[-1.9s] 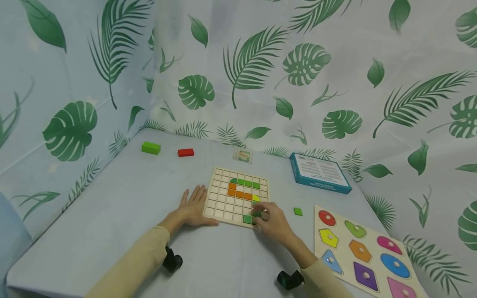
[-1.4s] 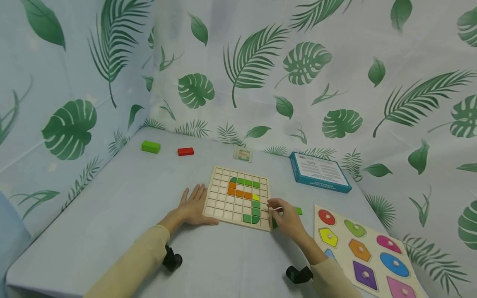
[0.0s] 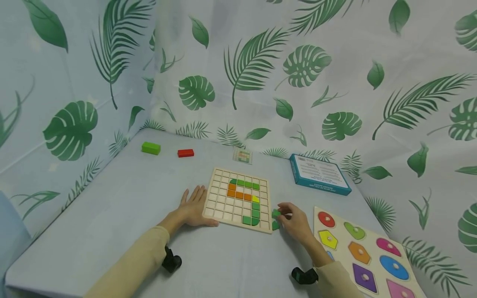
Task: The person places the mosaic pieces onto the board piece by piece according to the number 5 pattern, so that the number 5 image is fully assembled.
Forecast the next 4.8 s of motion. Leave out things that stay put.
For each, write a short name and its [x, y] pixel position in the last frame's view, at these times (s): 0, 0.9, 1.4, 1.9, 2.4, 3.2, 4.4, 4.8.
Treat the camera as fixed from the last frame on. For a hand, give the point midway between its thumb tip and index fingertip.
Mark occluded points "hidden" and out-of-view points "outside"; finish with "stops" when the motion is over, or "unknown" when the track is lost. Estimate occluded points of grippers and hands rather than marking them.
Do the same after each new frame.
dark green square tile: [276, 214] [250, 213] [240, 215] [237, 218] stops
right hand: [285, 210] [260, 211] [250, 212] [246, 213] [245, 214] [257, 210] [280, 220] [281, 221]

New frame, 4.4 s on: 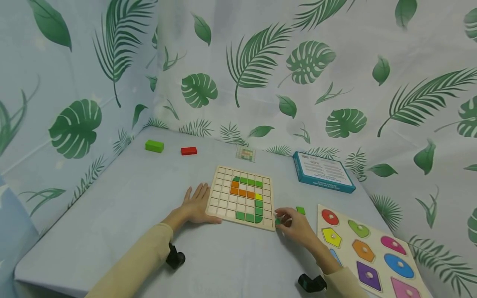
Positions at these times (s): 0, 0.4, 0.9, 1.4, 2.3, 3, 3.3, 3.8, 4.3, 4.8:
dark green quarter-circle tile: [278, 222] [278, 222] [279, 221] [268, 215] [239, 214] [230, 213] stops
right hand: [283, 218] [284, 219] [286, 219] [277, 212] [248, 211] [239, 209] [239, 209] [239, 209] [254, 203] [276, 202]

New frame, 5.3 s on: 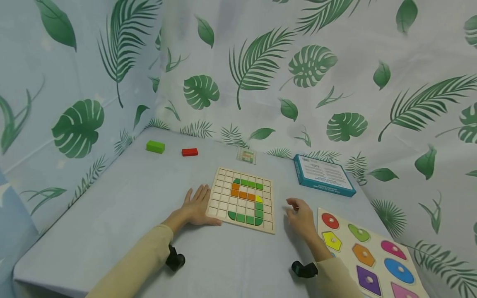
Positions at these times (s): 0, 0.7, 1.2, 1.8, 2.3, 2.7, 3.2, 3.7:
light green square tile: [300, 213] [300, 213] [300, 213] [276, 205] [256, 202] [246, 202] [235, 204] [232, 206]
right hand: [295, 204] [308, 209] [308, 209] [285, 203] [266, 198] [255, 199] [243, 200] [241, 202]

